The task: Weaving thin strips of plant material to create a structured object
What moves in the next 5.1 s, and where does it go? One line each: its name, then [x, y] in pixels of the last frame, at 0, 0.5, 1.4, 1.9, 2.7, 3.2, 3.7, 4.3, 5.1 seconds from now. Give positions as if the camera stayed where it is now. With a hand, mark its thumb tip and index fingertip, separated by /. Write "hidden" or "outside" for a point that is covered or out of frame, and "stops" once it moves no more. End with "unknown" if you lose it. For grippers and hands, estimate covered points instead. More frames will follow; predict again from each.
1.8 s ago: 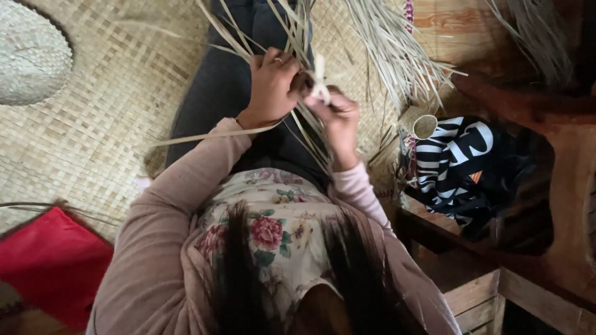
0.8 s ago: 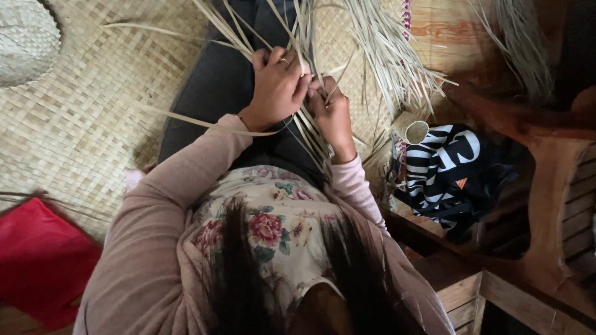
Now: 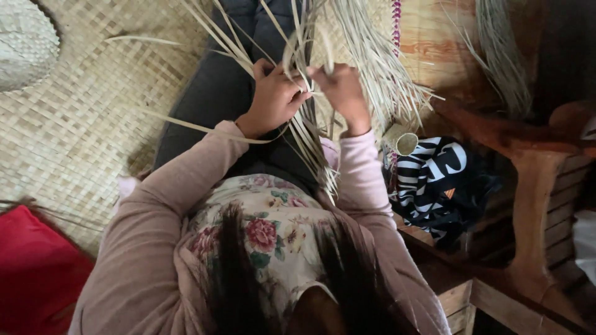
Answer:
left hand: [307, 95]/[303, 92] [300, 82]/[299, 79] [302, 89]/[298, 84] [297, 82]/[297, 85] [304, 81]/[298, 78] [310, 94]/[307, 89] [313, 89]/[302, 91] [307, 88]/[313, 81] outside
right hand: [310, 70]/[325, 94] [306, 100]/[306, 111] [297, 110]/[298, 114] [492, 115]/[495, 101] [304, 127]/[304, 119] [313, 105]/[316, 94] [299, 111]/[307, 97] [291, 114]/[313, 86] [286, 122]/[319, 90]

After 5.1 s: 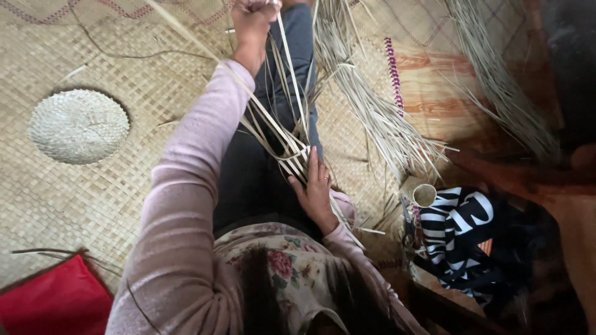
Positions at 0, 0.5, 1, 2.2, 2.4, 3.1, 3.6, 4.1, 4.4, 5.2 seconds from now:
partly woven panel of pale leaf strips: [296, 154] [292, 157] [294, 153] [281, 153] [281, 152] [282, 149] [288, 146] stops
right hand: [290, 179]/[316, 150] [287, 177]/[313, 143] [279, 172]/[288, 167] [287, 155]/[283, 152] [289, 154]/[285, 149] [291, 156]/[285, 146] [295, 148]/[290, 140] [294, 153]/[289, 141] [285, 155]/[285, 144] [288, 155]/[285, 147]

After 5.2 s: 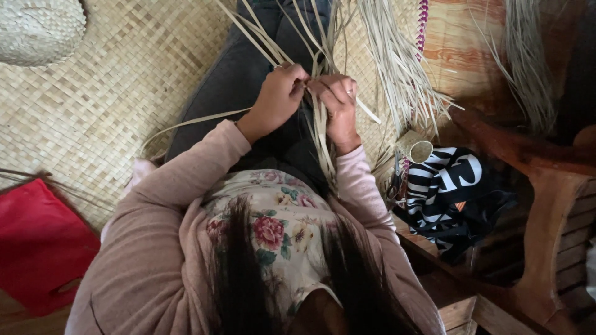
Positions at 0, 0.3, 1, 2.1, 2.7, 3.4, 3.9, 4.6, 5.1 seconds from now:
partly woven panel of pale leaf strips: [310, 84] [311, 85] [312, 88] [316, 92] [320, 90] stops
left hand: [299, 87]/[305, 79] [307, 86]/[301, 84] [304, 86]/[300, 88] [307, 101]/[308, 91] [311, 95]/[306, 91] [313, 94]/[307, 91] [308, 97]/[309, 92] [314, 88]/[318, 82] [314, 93]/[317, 86]
right hand: [309, 95]/[308, 85] [308, 90]/[310, 88] [299, 106]/[296, 95] [311, 115]/[310, 109] [316, 96]/[320, 86] [328, 88]/[331, 91] [314, 94]/[318, 77] [324, 102]/[330, 92] [321, 98]/[322, 85]

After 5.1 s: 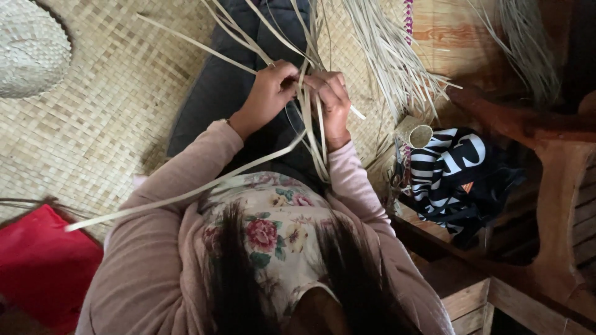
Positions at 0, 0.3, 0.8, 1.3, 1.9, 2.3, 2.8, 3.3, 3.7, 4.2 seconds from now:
partly woven panel of pale leaf strips: [303, 85] [303, 83] [307, 81] [306, 80] [311, 78] [319, 77] [310, 84] [314, 71] stops
left hand: [295, 86]/[297, 79] [290, 84]/[302, 78] [299, 89]/[301, 80] [304, 84]/[299, 74] [313, 75]/[305, 73] [331, 86]/[334, 80] [315, 24]/[300, 18] [292, 78]/[291, 70] [299, 69]/[295, 68] [309, 73]/[305, 67]
right hand: [302, 90]/[301, 77] [304, 97]/[306, 89] [310, 79]/[311, 71] [303, 123]/[291, 114] [408, 150]/[414, 165] [330, 99]/[335, 61] [303, 115]/[325, 90] [313, 90]/[336, 67] [322, 94]/[344, 66] [311, 106]/[317, 98]

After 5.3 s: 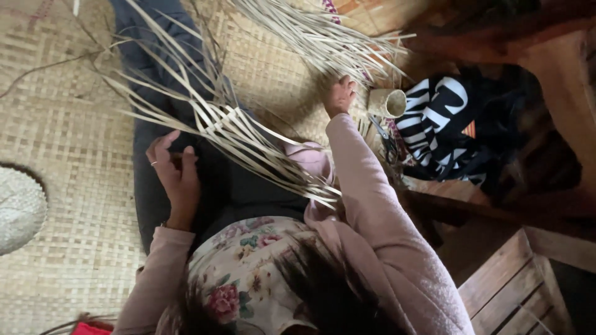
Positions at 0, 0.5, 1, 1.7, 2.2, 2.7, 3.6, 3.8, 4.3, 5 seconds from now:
single long pale leaf strip: hidden hidden hidden [300, 65] [268, 150] [311, 120] [273, 130] [269, 136] [251, 133] [151, 86]
left hand: [185, 146]/[175, 132] [182, 146]/[173, 134] [182, 151]/[175, 137] [184, 148]/[177, 129] [255, 116]/[253, 104] [255, 165]/[251, 176] [208, 204]/[214, 205] [201, 229]/[210, 229] [168, 209]/[162, 197] [110, 197]/[105, 189]
right hand: [319, 87]/[331, 84] [328, 84]/[328, 84] [293, 85]/[297, 70] [309, 71]/[308, 70] [277, 168]/[269, 167] [358, 82]/[341, 91] [328, 69]/[312, 79] [327, 63]/[313, 75] [355, 47]/[338, 52] outside

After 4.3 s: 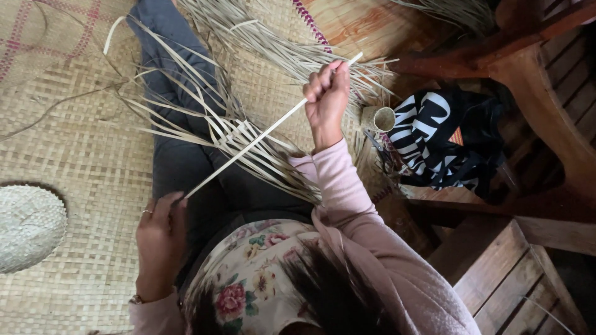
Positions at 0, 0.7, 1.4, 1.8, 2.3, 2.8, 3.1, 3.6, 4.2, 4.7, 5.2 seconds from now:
single long pale leaf strip: [261, 138] [179, 95] [209, 130] [215, 133] [183, 168] [173, 176] [166, 170] [163, 162] [173, 160] [166, 161] [161, 157]
left hand: [185, 207]/[180, 196] [144, 179]/[142, 170] [216, 137]/[211, 131] [209, 146]/[209, 143] [117, 169]/[84, 167] [208, 143]/[194, 134] [208, 141]/[205, 141] [208, 138]/[203, 134] [213, 137]/[215, 128] [210, 136]/[210, 135] [215, 140]/[211, 137]
right hand: [348, 64]/[334, 69] outside [224, 127]/[219, 125] [225, 130]/[224, 129] [223, 131]/[222, 129] [223, 134]/[220, 133] [225, 133]/[224, 131] [211, 145]/[207, 139] [223, 162]/[223, 158] [237, 135]/[237, 132] [226, 139]/[223, 145]

